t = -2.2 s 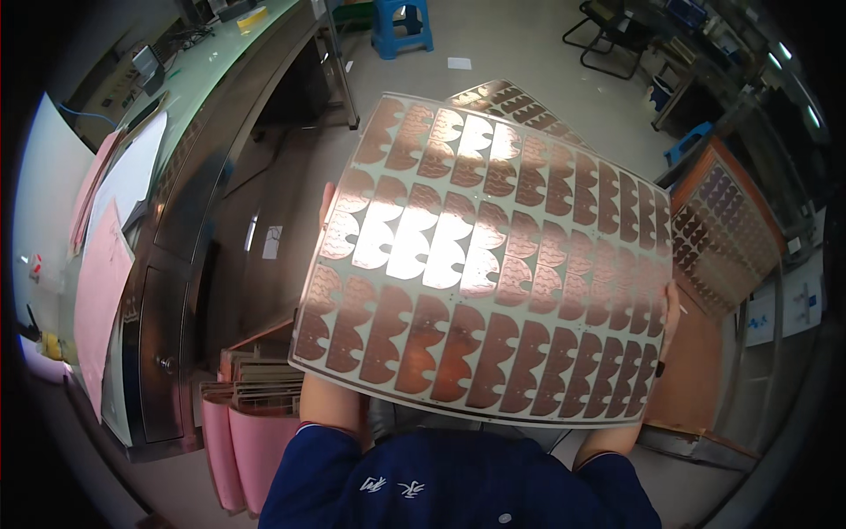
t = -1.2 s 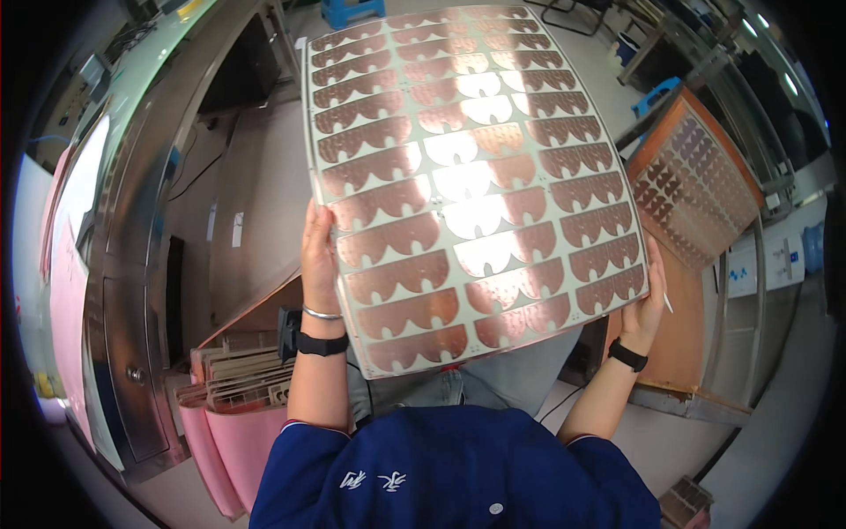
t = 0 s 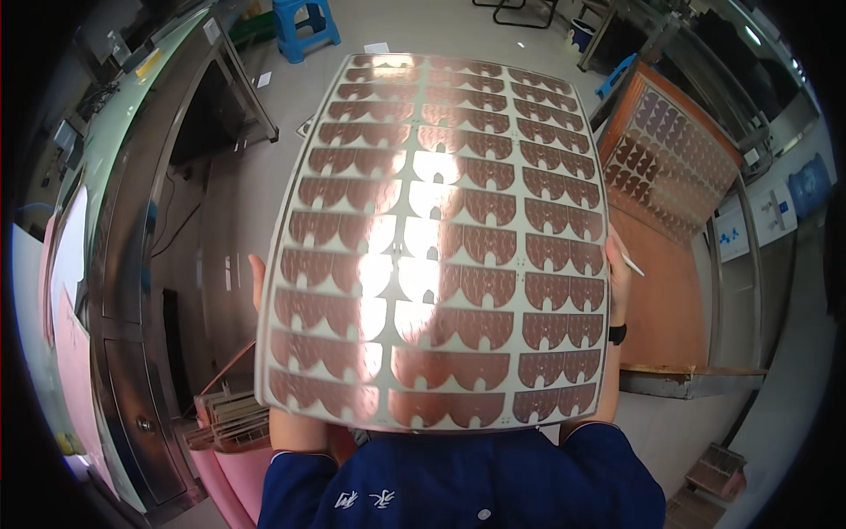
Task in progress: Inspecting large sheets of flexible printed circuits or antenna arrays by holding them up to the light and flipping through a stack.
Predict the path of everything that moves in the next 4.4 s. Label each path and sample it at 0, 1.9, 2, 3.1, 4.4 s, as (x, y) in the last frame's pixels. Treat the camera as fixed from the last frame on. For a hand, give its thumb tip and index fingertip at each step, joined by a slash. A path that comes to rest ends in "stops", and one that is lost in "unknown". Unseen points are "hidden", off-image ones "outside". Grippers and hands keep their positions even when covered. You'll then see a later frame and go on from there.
copper-patterned circuit sheet: (456, 231) (484, 212) (484, 210) (497, 272) (490, 146)
thin white pen: (631, 263) (659, 273) (659, 267) hidden (622, 286)
left hand: (265, 254)/(311, 228) (277, 296)/(299, 285) (275, 297)/(296, 287) (279, 270)/(269, 249) (422, 294)/(397, 249)
right hand: (610, 236)/(591, 210) (642, 237)/(627, 212) (645, 233)/(629, 208) (658, 218)/(653, 201) (609, 271)/(605, 247)

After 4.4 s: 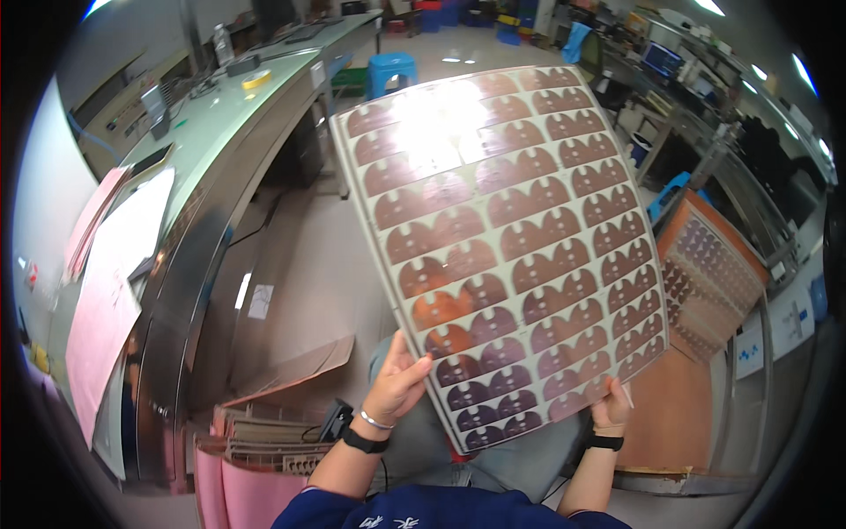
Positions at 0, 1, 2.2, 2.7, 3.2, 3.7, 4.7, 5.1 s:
copper-patterned circuit sheet: (526, 245) (555, 256) (697, 295) (696, 277) stops
copper-patterned circuit sheet: hidden hidden (527, 249) (532, 251) (539, 282) (552, 316) (539, 324) (538, 320)
thin white pen: (627, 395) (607, 397) (669, 310) (632, 332) (656, 339) (687, 349) (677, 354) (676, 355)
left hand: (432, 363)/(420, 318) (411, 323)/(405, 285) (476, 317)/(469, 309) (459, 306)/(458, 298) (442, 315)/(451, 302) (431, 329)/(442, 319) (414, 338)/(425, 326) (431, 332)/(441, 320)
right hand: (616, 380)/(617, 357) (593, 378)/(590, 355) (668, 299)/(685, 305) (627, 318)/(627, 311) (657, 325)/(641, 319) (670, 326)/(652, 314) (658, 331)/(643, 321) (654, 332)/(637, 321)

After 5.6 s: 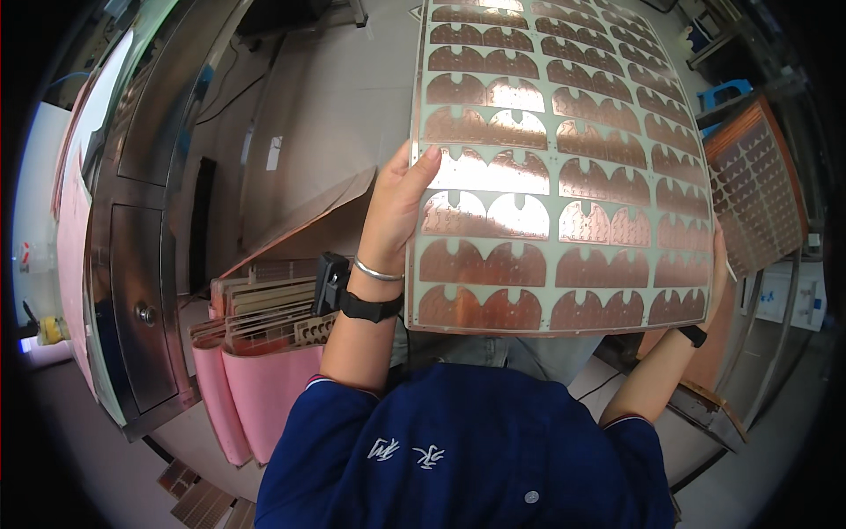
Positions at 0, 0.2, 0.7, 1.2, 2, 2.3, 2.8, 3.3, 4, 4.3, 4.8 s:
copper-patterned circuit sheet: (584, 156) (584, 151) (596, 146) (600, 150) (603, 149) (612, 141) (607, 136) (612, 123) (617, 117) (616, 112) (612, 98)
thin white pen: (730, 270) (733, 275) (740, 293) (744, 308) (737, 307) (734, 312) (735, 318) (732, 315) (735, 297) (741, 269) (744, 275)
left hand: (436, 147)/(454, 134) (430, 151)/(446, 136) (419, 158)/(431, 139) (412, 167)/(424, 145) (406, 162)/(442, 150) (416, 164)/(450, 149) (401, 168)/(430, 159) (394, 179)/(419, 174) (411, 171)/(439, 165) (407, 167)/(430, 165) (390, 104)/(431, 115)
right hand: (720, 230)/(700, 205) (725, 236)/(706, 210) (737, 247)/(719, 220) (747, 260)/(726, 228) (734, 259)/(715, 233) (737, 265)/(721, 235) (739, 278)/(724, 244) (736, 276)/(720, 245) (729, 265)/(713, 252) (736, 240)/(720, 221) (737, 245)/(722, 226)

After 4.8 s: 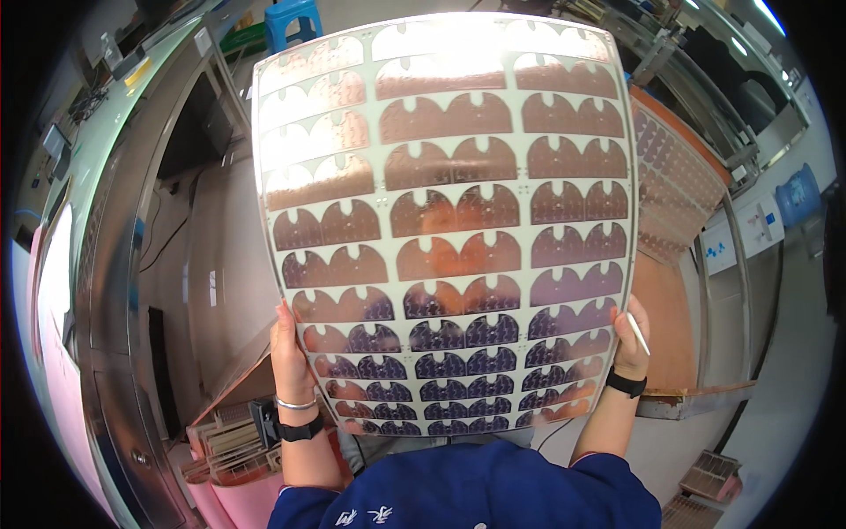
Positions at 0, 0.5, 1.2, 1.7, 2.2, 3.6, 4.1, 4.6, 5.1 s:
copper-patterned circuit sheet: (456, 238) (447, 218) (470, 216) (470, 210) (463, 211) (443, 224) (474, 191) (495, 199) (483, 185)
thin white pen: (637, 333) (640, 337) (642, 330) (635, 324) (626, 324) (625, 342) (676, 263) hidden hidden
left hand: (275, 305)/(310, 296) (277, 306)/(306, 313) (282, 312)/(320, 312) (287, 314)/(327, 318) (281, 315)/(323, 317) (269, 303)/(300, 294) (256, 262)/(274, 245) (293, 159)/(291, 127) (329, 192)/(334, 160)
right hand: (621, 314)/(609, 291) (621, 321)/(606, 313) (624, 314)/(614, 306) (617, 307)/(609, 286) (608, 308)/(598, 285) (608, 324)/(595, 324) (664, 230)/(647, 228) (704, 195)/(693, 150) (643, 217)/(635, 188)

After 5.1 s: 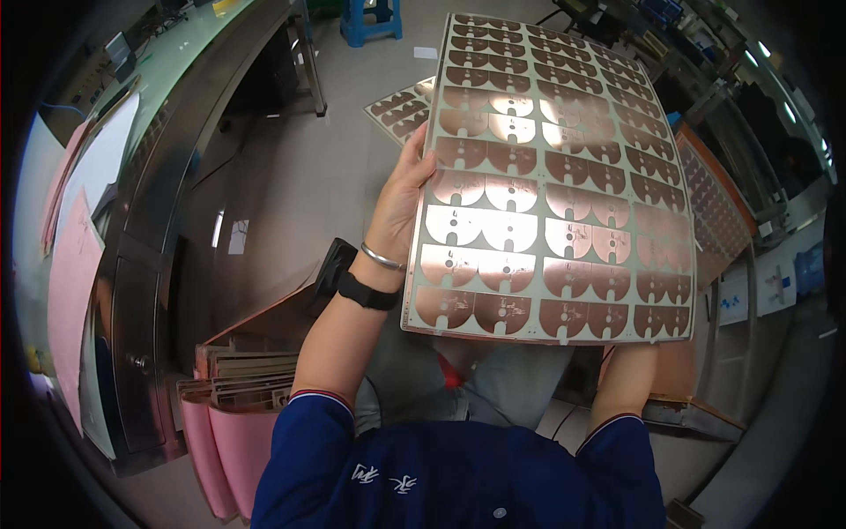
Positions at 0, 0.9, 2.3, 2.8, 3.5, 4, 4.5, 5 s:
copper-patterned circuit sheet: (562, 179) (568, 189) (596, 189) (598, 175) (589, 173) (597, 159) (612, 154) (601, 146)
thin white pen: hidden (715, 287) (730, 294) (731, 306) (730, 311) (734, 283) (736, 260) (734, 253)
left hand: (433, 151)/(436, 127) (453, 155)/(453, 132) (461, 153)/(467, 131) (466, 146)/(465, 122) (474, 141)/(469, 117) (476, 133)/(471, 111) (477, 124)/(481, 113) (465, 105)/(480, 111)
right hand: (685, 238)/(681, 212) (704, 263)/(701, 244) (720, 266)/(718, 250) (722, 279)/(724, 260) (721, 284)/(725, 265) (725, 259)/(721, 238) (728, 231)/(714, 222) (724, 229)/(710, 220)

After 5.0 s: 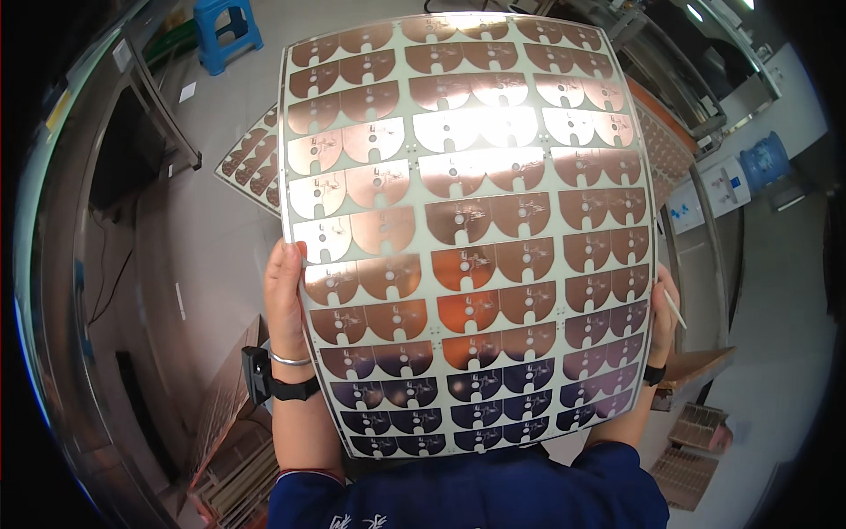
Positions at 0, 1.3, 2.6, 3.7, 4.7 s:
copper-patterned circuit sheet: (486, 241) (488, 167) (498, 165) (504, 190) (688, 251)
left hand: (289, 245)/(312, 235) (261, 246)/(286, 261) (270, 248)/(289, 263) (294, 260)/(316, 260) (348, 235)/(342, 237)
right hand: (662, 283)/(642, 259) (666, 286)/(654, 256) (675, 283)/(659, 257) (650, 270)/(641, 248) (709, 312)/(711, 305)

